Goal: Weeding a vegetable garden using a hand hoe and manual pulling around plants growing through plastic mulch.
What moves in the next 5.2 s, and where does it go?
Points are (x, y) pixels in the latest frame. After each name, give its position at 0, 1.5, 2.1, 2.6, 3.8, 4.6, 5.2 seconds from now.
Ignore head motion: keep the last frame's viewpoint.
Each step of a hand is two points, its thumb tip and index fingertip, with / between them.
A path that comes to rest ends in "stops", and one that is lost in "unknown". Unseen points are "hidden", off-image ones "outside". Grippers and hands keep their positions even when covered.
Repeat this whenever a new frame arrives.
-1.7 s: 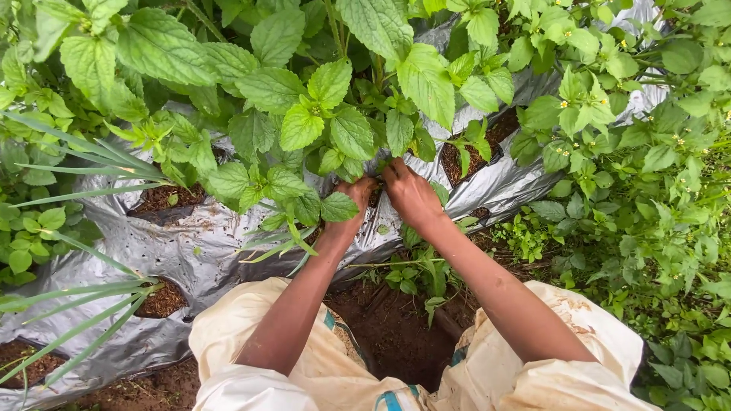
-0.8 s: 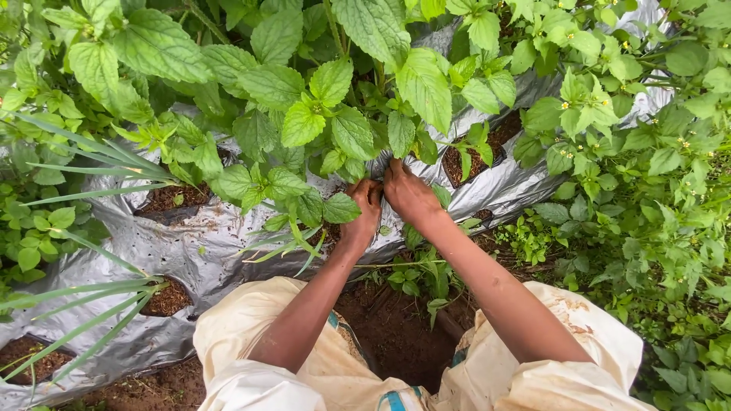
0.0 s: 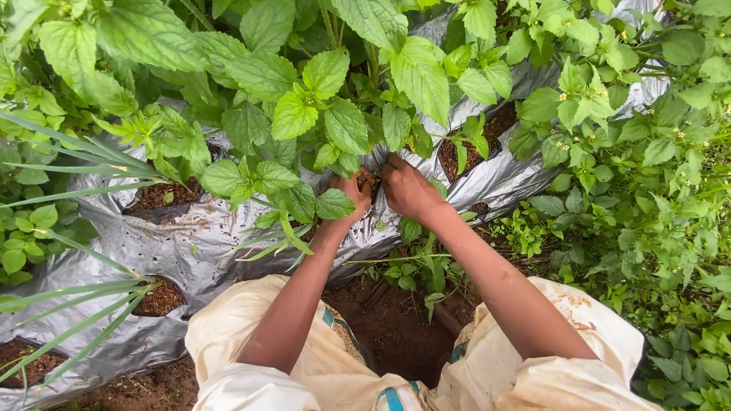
hand hoe with wooden handle: (449, 321) (449, 321) (449, 321) (449, 321) (449, 321) (449, 338) (531, 329)
pile of leafy weeds: (420, 265) (420, 265) (420, 265) (420, 265) (432, 255) (437, 260) (440, 261)
left hand: (367, 193)/(365, 175) (365, 211)/(368, 202) (378, 200)/(371, 184) (368, 196)/(371, 186) (431, 234)/(434, 218) (423, 277)/(439, 259) (419, 277)/(435, 254)
right hand: (389, 187)/(387, 184) (379, 179)/(381, 179) (379, 183)/(378, 179) (381, 182)/(378, 177) (482, 279)/(456, 267) (434, 334)/(443, 309) (521, 338)/(539, 332)

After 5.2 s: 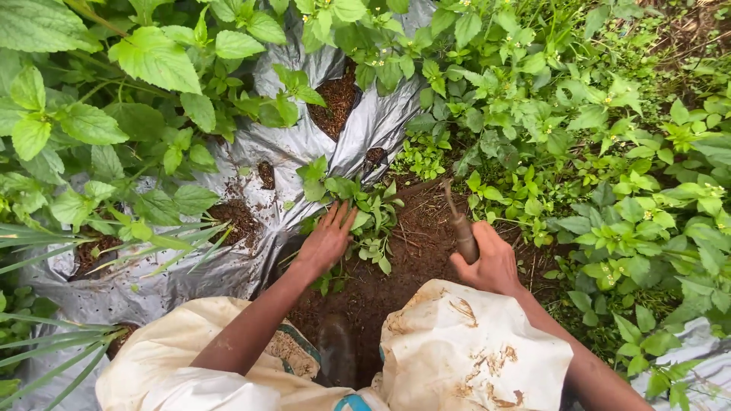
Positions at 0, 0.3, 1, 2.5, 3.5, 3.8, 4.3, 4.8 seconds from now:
hand hoe with wooden handle: (467, 244) (525, 217) (561, 158) (448, 218) (431, 227) (440, 228) (417, 225) (415, 235)
left hand: (349, 237)/(355, 211) (385, 264)/(404, 233) (431, 206)/(442, 203) (406, 170)/(417, 166) (399, 166)/(413, 173) (397, 166)/(410, 174) (394, 167)/(407, 174) (392, 173)/(406, 179)
right hand: (454, 256)/(467, 243) (504, 225)/(518, 216) (534, 166)/(546, 150) (453, 209)/(459, 206) (427, 225)/(429, 225) (437, 221)/(441, 221) (413, 219)/(413, 219) (410, 228)/(412, 229)

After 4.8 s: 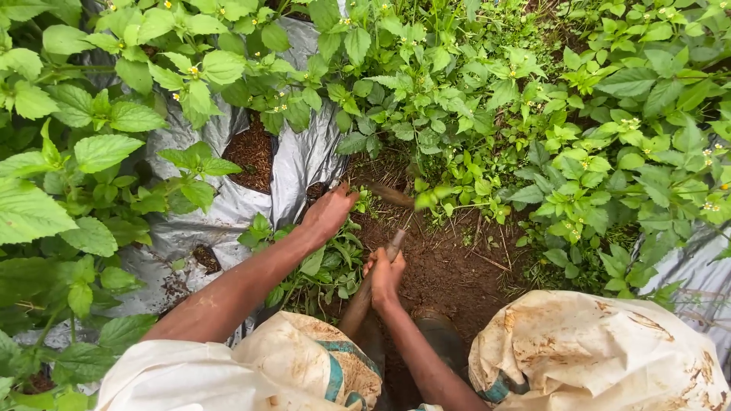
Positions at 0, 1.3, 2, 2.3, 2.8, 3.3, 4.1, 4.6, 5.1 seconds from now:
hand hoe with wooden handle: (385, 259) (371, 268) (412, 271) (427, 253) (430, 240) (434, 252) (434, 254) (435, 254) (443, 258)
left hand: (338, 203)/(353, 202) (330, 237)/(336, 241) (370, 213)/(360, 203) (410, 204)/(387, 171) (385, 198)/(393, 198) (403, 219)/(408, 202) (402, 204)/(406, 202) (395, 205)/(402, 204) (394, 210)/(403, 208)
right hand: (377, 250)/(379, 250) (363, 260)/(364, 260) (409, 257)/(411, 259) (424, 240)/(427, 242) (426, 228)/(429, 229) (429, 244)/(427, 247) (432, 247)/(432, 247) (429, 245)/(433, 246) (439, 244)/(444, 245)

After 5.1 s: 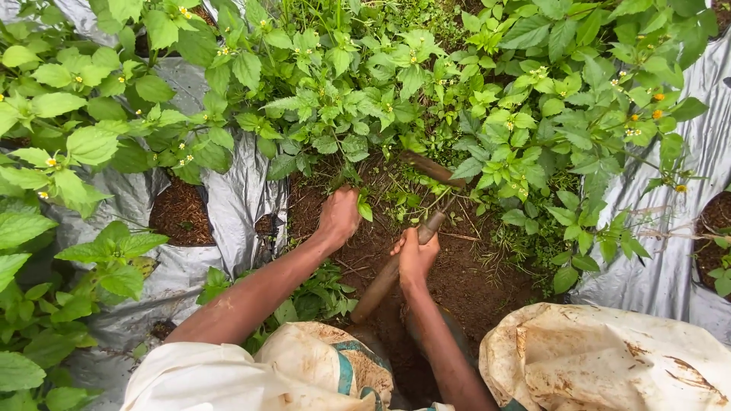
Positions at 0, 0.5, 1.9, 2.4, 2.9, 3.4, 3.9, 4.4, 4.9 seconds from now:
hand hoe with wooden handle: (411, 247) (397, 250) (367, 289) (381, 249) (370, 255) (369, 271) (368, 289) (386, 283) (383, 283)
small tuft of weeds: (346, 179) (337, 190) (335, 247) hidden hidden hidden hidden hidden hidden
left hand: (350, 214)/(359, 209) (342, 220)/(349, 214) (345, 203)/(331, 185) (323, 228)/(330, 218) (317, 237)/(321, 236) (296, 262)/(299, 257) (342, 246)/(343, 210) (329, 268)/(330, 272) (359, 252)/(354, 252)
right hand: (404, 234)/(408, 234) (388, 238)/(390, 240) (357, 281)/(357, 285) (373, 235)/(375, 237) (360, 244)/(362, 243) (358, 258)/(359, 260) (360, 276)/(361, 280) (381, 265)/(383, 267) (380, 266)/(381, 270)

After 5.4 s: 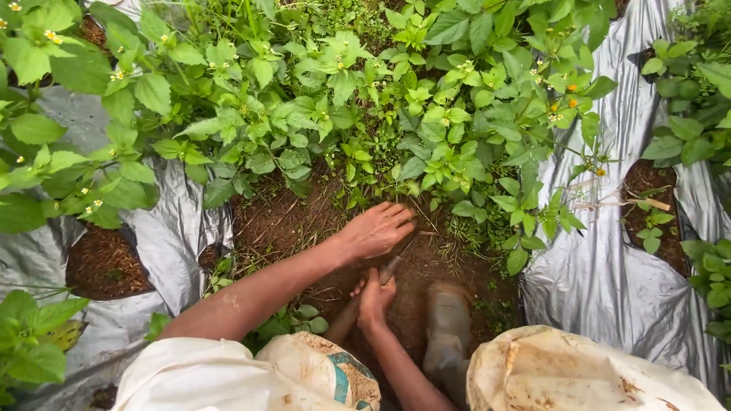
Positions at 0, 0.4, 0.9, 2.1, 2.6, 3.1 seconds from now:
hand hoe with wooden handle: (376, 283) (403, 249) (394, 253) (396, 254) (380, 258) (383, 255)
left hand: (392, 239)/(405, 227) (385, 229)/(396, 225) (400, 224)/(417, 215) (367, 215)/(363, 215) (361, 213)/(356, 215) (355, 217)/(348, 218)
right hand: (371, 270)/(370, 275) (408, 231)/(408, 237) (391, 237)/(389, 240) (396, 233)/(401, 237) (386, 238)/(390, 242) (385, 240)/(388, 245)

